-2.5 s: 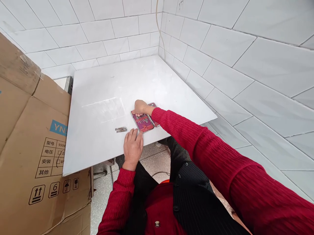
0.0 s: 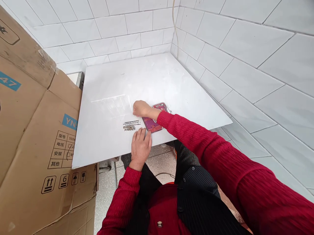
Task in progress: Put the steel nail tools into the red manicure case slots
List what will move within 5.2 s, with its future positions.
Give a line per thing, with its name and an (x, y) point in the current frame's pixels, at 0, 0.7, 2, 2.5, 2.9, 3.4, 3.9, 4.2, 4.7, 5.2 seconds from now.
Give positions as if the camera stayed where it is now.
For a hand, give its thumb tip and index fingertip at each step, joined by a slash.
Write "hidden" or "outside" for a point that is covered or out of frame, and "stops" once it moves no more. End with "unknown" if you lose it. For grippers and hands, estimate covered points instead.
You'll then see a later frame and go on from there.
slim steel cuticle pusher: hidden hidden hidden hidden (151, 116) (137, 115) (132, 121) stops
small steel nail pick: hidden hidden hidden hidden hidden hidden hidden hidden (148, 114) (135, 114)
right hand: (137, 114)/(137, 117) (144, 117)/(141, 116) (151, 114)/(152, 114) (152, 118)/(151, 118) (149, 114)/(150, 117) (137, 115)/(137, 117) (148, 113)/(149, 112) (148, 115)/(149, 114) (144, 113)/(146, 114) (131, 112)/(132, 112)

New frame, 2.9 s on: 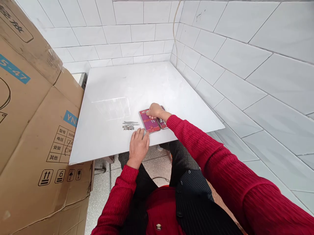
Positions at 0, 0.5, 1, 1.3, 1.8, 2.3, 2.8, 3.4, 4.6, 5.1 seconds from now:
slim steel cuticle pusher: (151, 117) (137, 115) (132, 121) stops
small steel nail pick: hidden hidden hidden hidden (147, 115) (136, 115) (132, 121) stops
narrow steel nail tool: hidden hidden hidden hidden hidden hidden hidden hidden (152, 110) (143, 107)
right hand: (148, 115)/(149, 118) (137, 115)/(137, 117) (148, 114)/(149, 114) (148, 116)/(148, 116) (144, 114)/(145, 115) (132, 112)/(133, 112) (151, 110)/(150, 113) (150, 111)/(151, 111) (146, 111)/(150, 110) (141, 103)/(142, 105)

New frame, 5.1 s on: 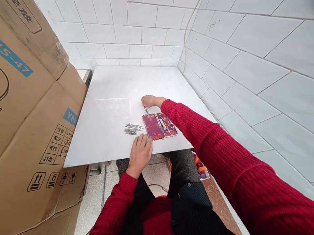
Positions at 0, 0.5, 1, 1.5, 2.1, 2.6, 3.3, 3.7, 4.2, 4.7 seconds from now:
narrow steel nail tool: (147, 112) (125, 125) (132, 125) hidden hidden hidden hidden hidden hidden hidden
steel cuticle nipper: hidden hidden hidden (169, 118) (170, 119) (170, 118) (169, 116) (167, 113) (174, 111) (174, 110)
left hand: (150, 145)/(151, 138) (149, 145)/(152, 138) (150, 144)/(151, 138) (148, 116)/(149, 116) stops
right hand: (145, 107)/(146, 109) (126, 124)/(123, 126) (171, 107)/(169, 108) (168, 111)/(167, 110) (166, 114)/(165, 114) (170, 110)/(168, 112) (169, 109)/(172, 112) (169, 107)/(171, 110) (177, 104)/(179, 109) (164, 120)/(170, 124)

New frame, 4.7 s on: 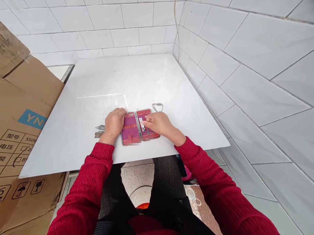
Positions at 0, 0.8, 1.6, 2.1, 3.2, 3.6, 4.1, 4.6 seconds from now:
large steel nail clipper: (142, 124) (165, 112) stops
small steel scissors: hidden hidden (149, 130) (150, 139) (167, 127) stops
right hand: (143, 121)/(150, 125) (168, 116)/(170, 120) (154, 131)/(154, 135) (159, 139)/(158, 142) (152, 116)/(155, 118) (151, 118)/(153, 122) (148, 119)/(150, 120) (149, 118)/(151, 119)

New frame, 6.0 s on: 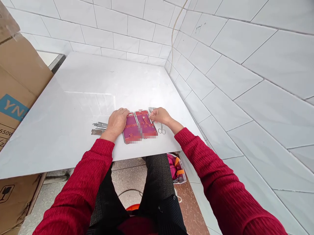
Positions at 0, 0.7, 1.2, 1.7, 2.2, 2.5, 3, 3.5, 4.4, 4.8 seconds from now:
slim steel tweezers: (150, 120) (149, 117) (149, 118) (162, 111) (162, 115) stops
left hand: (126, 115)/(130, 117) (125, 115)/(130, 117) (125, 115)/(130, 117) (125, 115)/(131, 116) (126, 114)/(131, 112) (126, 140)/(133, 135) (125, 149)/(131, 143) (127, 148)/(133, 143) (125, 151)/(132, 143) (117, 151)/(124, 144)
right hand: (150, 118)/(152, 120) (147, 114)/(148, 116) (146, 113)/(147, 114) (162, 109)/(162, 111) (165, 109)/(163, 111) (166, 110)/(163, 111) (169, 115)/(169, 116) (170, 119)/(169, 121) (170, 122)/(168, 122) (141, 128)/(138, 129)

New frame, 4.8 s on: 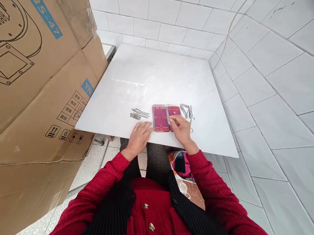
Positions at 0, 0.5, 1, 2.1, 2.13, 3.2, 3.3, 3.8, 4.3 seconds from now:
left hand: (148, 133)/(153, 129) (137, 124)/(140, 119) (135, 125)/(139, 122) (137, 125)/(139, 117) stops
right hand: (172, 119)/(168, 119) (149, 118)/(145, 119) (144, 114)/(143, 117) (144, 113)/(143, 116) (144, 113)/(143, 116) (144, 111)/(143, 113) (143, 113)/(143, 115) (145, 113)/(145, 115) (146, 109)/(146, 112)

